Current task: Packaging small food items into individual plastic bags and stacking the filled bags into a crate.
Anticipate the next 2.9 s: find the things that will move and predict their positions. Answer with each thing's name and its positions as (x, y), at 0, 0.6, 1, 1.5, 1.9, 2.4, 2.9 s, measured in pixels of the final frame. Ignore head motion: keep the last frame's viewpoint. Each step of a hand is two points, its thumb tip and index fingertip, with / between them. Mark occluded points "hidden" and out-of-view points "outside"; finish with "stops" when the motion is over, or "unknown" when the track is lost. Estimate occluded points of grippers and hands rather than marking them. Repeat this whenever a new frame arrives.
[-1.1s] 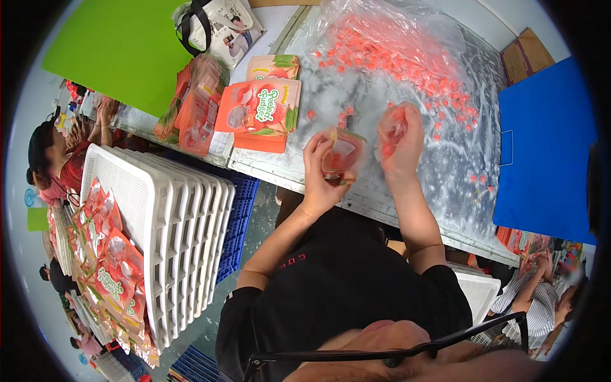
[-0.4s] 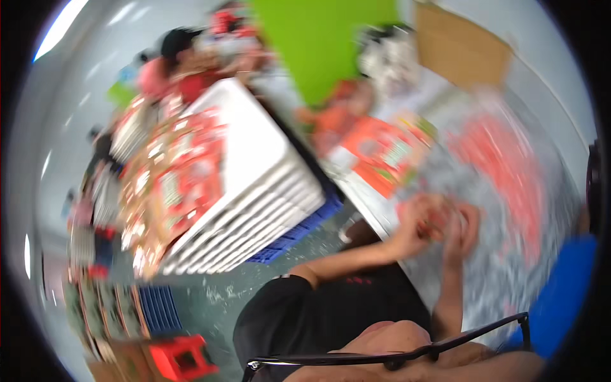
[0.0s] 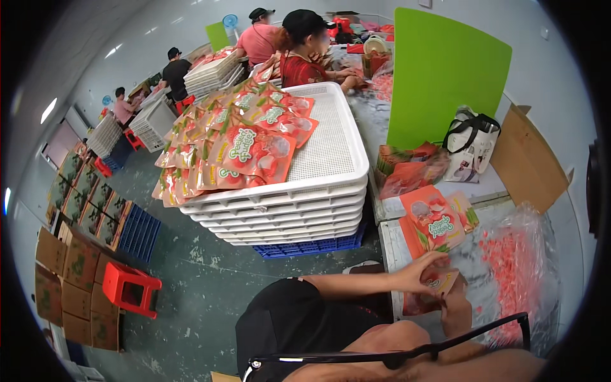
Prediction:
orange printed candy pouch: (430, 289) (409, 305) (409, 304) (417, 289) (421, 294) (422, 291) (434, 289)
left hand: (431, 293)/(447, 254) (415, 313)/(420, 308) (418, 306)/(417, 304) (428, 275)/(431, 280) (430, 271)/(432, 280) (426, 269)/(424, 272) (432, 270)/(426, 275)
right hand: (434, 307)/(440, 293) (416, 323)/(422, 312) (424, 315)/(427, 310) (448, 290)/(455, 287) (449, 301)/(447, 302) (449, 297)/(448, 288) (464, 295)/(466, 288)

